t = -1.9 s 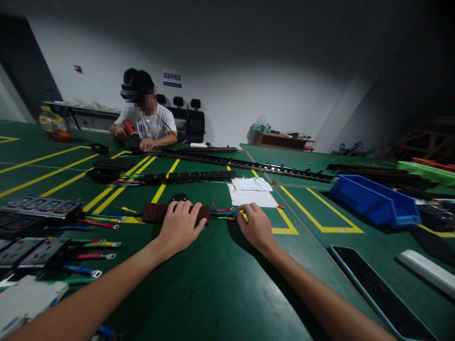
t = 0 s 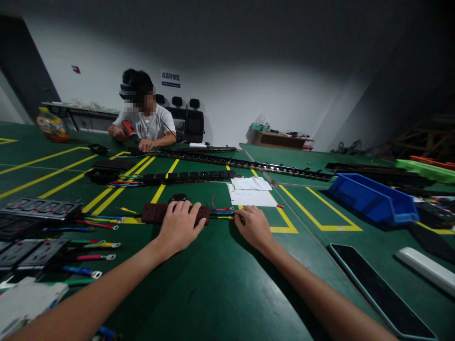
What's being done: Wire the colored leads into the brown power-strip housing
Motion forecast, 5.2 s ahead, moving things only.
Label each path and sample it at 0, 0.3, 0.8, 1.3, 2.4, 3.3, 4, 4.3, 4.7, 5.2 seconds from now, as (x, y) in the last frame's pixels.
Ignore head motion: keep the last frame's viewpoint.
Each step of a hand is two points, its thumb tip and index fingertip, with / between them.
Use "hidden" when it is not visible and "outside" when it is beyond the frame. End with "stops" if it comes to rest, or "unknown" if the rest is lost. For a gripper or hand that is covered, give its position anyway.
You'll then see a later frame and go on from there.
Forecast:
right hand: (237, 215)/(235, 217) (237, 215)/(236, 216) (237, 214)/(236, 217) (236, 215)/(233, 212) (237, 214)/(234, 214) (237, 214)/(235, 214) (234, 214)/(235, 216) (233, 214)/(239, 221) (233, 215)/(240, 228) (237, 212)/(238, 216)

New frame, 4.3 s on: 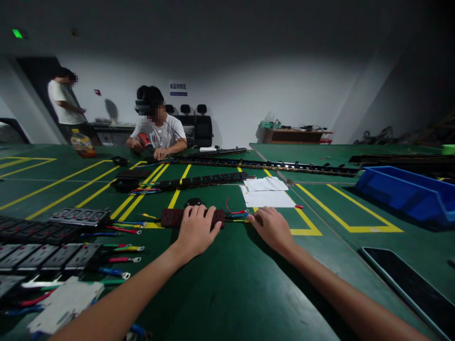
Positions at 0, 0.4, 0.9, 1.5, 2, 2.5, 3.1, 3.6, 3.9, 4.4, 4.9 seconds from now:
right hand: (249, 216)/(255, 223) (249, 217)/(257, 230) (253, 214)/(254, 218) (253, 217)/(251, 211) stops

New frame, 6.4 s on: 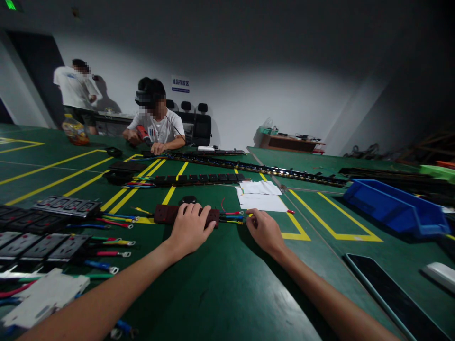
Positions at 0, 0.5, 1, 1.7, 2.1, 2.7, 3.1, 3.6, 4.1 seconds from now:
right hand: (250, 218)/(245, 214) (249, 218)/(244, 214) (246, 218)/(242, 215) (244, 218)/(242, 211) (244, 218)/(242, 219) (244, 216)/(248, 224) (246, 214)/(246, 217) (246, 217)/(242, 215) (245, 218)/(248, 225)

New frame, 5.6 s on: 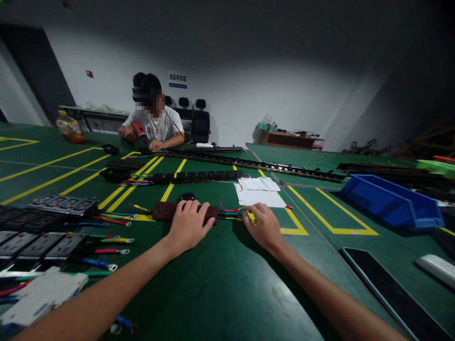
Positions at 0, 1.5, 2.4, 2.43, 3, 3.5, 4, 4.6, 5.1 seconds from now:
right hand: (245, 212)/(242, 211) (243, 215)/(240, 210) (246, 212)/(247, 220) (245, 212)/(247, 221) (244, 213)/(243, 212) (241, 216)/(239, 212) (246, 212)/(244, 211) (244, 213)/(242, 212) (244, 212)/(244, 216)

